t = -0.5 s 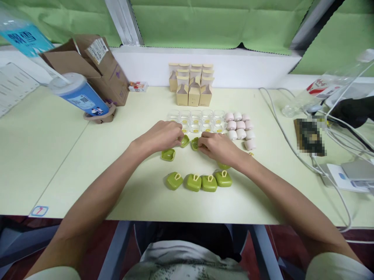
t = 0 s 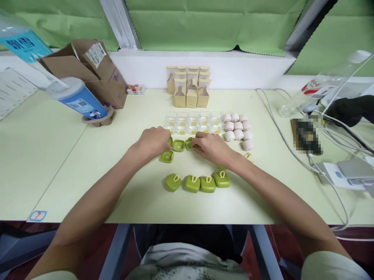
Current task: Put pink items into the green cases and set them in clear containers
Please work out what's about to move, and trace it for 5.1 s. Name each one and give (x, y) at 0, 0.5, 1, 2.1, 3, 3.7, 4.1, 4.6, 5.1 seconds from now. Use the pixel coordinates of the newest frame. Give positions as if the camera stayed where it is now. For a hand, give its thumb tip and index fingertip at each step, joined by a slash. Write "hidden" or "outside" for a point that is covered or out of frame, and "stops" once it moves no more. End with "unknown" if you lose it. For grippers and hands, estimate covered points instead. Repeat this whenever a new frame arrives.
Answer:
green plastic case: (170, 142) (166, 145) (161, 147) hidden (173, 137) hidden hidden (171, 137) (171, 137)
green plastic case: (178, 145) (180, 146) (177, 142) (181, 138) stops
left hand: (169, 148)/(163, 146) (168, 142)/(171, 146) (160, 149)/(157, 144) (175, 142)/(169, 143) (172, 143)/(169, 141) (177, 140)/(174, 139) (178, 138)/(173, 137) (167, 143)/(164, 138) (168, 142)/(165, 139)
right hand: (196, 145)/(194, 147) (196, 146)/(194, 148) (197, 144)/(195, 147) (201, 137)/(200, 137) (211, 155)/(220, 151) (206, 139)/(205, 141) (203, 145)/(197, 145) (206, 141)/(204, 144) (204, 145)/(201, 147)

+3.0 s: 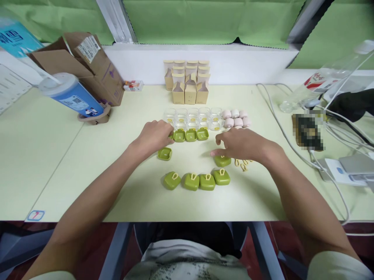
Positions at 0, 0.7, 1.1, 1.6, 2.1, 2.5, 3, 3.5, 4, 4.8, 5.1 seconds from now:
green plastic case: (222, 160) (222, 160) (222, 160) (222, 160) (222, 160) (222, 160) (202, 125) (197, 128) (198, 129) (199, 132) (204, 131)
small yellow loop: (222, 157) hidden hidden hidden hidden hidden hidden hidden hidden hidden (195, 139)
left hand: (170, 141)/(167, 139) (176, 138)/(173, 137) (177, 135)/(172, 134) (166, 140)/(163, 136) (166, 140)/(163, 136) (165, 139)/(162, 135) (202, 131)/(200, 126) (194, 131)/(194, 133) (194, 130)/(194, 133) (197, 135)/(194, 135) (196, 135)/(191, 134)
right hand: (210, 153)/(219, 148) (205, 136)/(204, 138) (202, 143)/(196, 143) (206, 139)/(203, 141) (203, 142)/(201, 144) (207, 142)/(208, 142) (203, 121)/(200, 118) (196, 131)/(194, 124) (196, 130)/(195, 124) (195, 132)/(197, 127) (202, 126)/(202, 124)

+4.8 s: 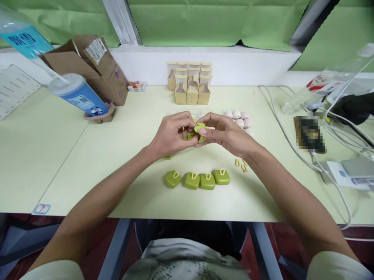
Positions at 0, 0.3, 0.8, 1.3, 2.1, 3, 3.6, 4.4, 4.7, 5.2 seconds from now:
green plastic case: (200, 132) (205, 131) (218, 134) stops
green plastic case: (173, 179) (173, 179) (173, 179) (173, 179) (173, 179) (181, 176) (185, 174) hidden hidden hidden
green plastic case: (192, 180) (192, 180) (192, 180) (192, 180) (192, 180) (196, 168) hidden hidden hidden hidden
green plastic case: (207, 181) (207, 181) (207, 181) (207, 181) (207, 181) (210, 168) (198, 167) (199, 170) (201, 173) (202, 175)
small yellow loop: hidden (196, 139) (209, 165) (209, 165) (215, 161) hidden hidden hidden hidden hidden
left hand: (198, 135)/(195, 136) (197, 135)/(192, 134) (200, 146)/(199, 149) (165, 144)/(161, 142) (173, 153)/(170, 150) (197, 168)/(197, 162) (195, 180)/(196, 159) (198, 174)/(204, 161) (201, 177)/(209, 161) (202, 182)/(210, 161)
right hand: (196, 132)/(198, 127) (203, 126)/(203, 125) (220, 139)/(224, 138) (220, 139)/(220, 140) (221, 160)/(217, 165) (204, 171)/(202, 162) (201, 166)/(198, 169) (206, 168)/(205, 171) (208, 170)/(207, 173) (207, 172)/(207, 175)

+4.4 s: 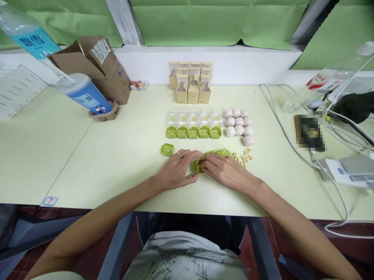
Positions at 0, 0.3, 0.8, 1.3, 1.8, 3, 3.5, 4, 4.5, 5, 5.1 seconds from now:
green plastic case: hidden hidden hidden (199, 157) (211, 160) (223, 162) (217, 160) (195, 150) stops
green plastic case: (199, 166) (202, 168) (203, 170) (209, 155) stops
green plastic case: (224, 153) (224, 153) (224, 153) (224, 153) (224, 153) (224, 153) (224, 153) (234, 156) (234, 157) (232, 163) (231, 161)
small yellow loop: hidden hidden hidden hidden hidden (226, 162) (240, 157) hidden hidden hidden hidden
small yellow loop: (224, 150) (224, 150) (224, 150) (224, 150) (224, 150) (224, 150) (224, 150) hidden hidden hidden (231, 163)
left hand: (198, 169)/(204, 156) (201, 172)/(208, 156) (201, 176)/(209, 155) (202, 170)/(208, 147) (208, 163)/(217, 154) (215, 167)/(221, 158) (215, 164)/(219, 155) (222, 152)/(233, 153) (238, 166)/(239, 154) (239, 173)/(232, 167) (236, 171)/(236, 162)
right hand: (206, 164)/(205, 166) (207, 165)/(207, 168) (206, 167)/(206, 170) (245, 146)/(244, 142) (219, 156)/(217, 162) (229, 164)/(227, 162) (241, 160)/(245, 163) (246, 151)/(246, 156) (238, 158)/(234, 158) (236, 162)/(233, 163) (236, 164)/(234, 163)

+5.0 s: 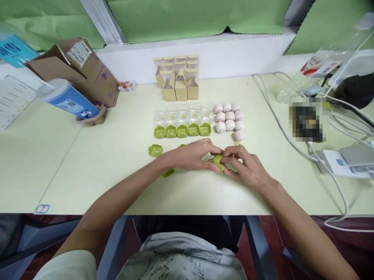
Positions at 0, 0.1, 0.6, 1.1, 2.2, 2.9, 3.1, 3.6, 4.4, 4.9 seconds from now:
green plastic case: (155, 150) (155, 150) (155, 150) (155, 150) (155, 150) (155, 150) (156, 155) (166, 165) (163, 152) (166, 149)
green plastic case: (168, 173) (168, 173) (169, 172) (170, 172) (185, 178) (175, 164) (175, 164) (178, 164) (172, 153) (174, 149)
green plastic case: (218, 163) (218, 160) (213, 153) (207, 155) (207, 155) (207, 158) (208, 156) (208, 153) (208, 148) (208, 148)
small yellow loop: hidden (220, 161) (235, 147) hidden hidden hidden hidden hidden hidden hidden
left hand: (226, 172)/(220, 166) (223, 170)/(224, 160) (213, 160)/(220, 146) (172, 177)/(174, 165) (187, 186)/(188, 161) (160, 151)/(160, 145) (158, 156)/(162, 155) (174, 170)/(173, 169) (166, 157)/(168, 160) (169, 154)/(170, 157)
right hand: (224, 161)/(220, 162) (225, 162)/(222, 161) (239, 151)/(235, 148) (189, 174)/(190, 177) (191, 183)/(190, 183) (216, 161)/(212, 159) (208, 159)/(203, 157) (201, 156)/(205, 158) (186, 160)/(180, 156) (199, 155)/(198, 149)

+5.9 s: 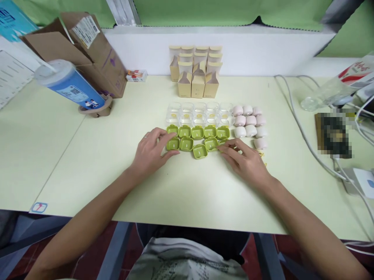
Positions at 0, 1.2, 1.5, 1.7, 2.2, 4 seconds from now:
left hand: (180, 151)/(176, 136) (182, 153)/(169, 125) (181, 152)/(168, 124) (181, 151)/(168, 124) (184, 152)/(169, 127) (170, 139)/(166, 127)
right hand: (225, 153)/(217, 149) (220, 147)/(224, 137) (214, 153)/(225, 132) (215, 151)/(227, 130) (219, 148)/(224, 134) unknown

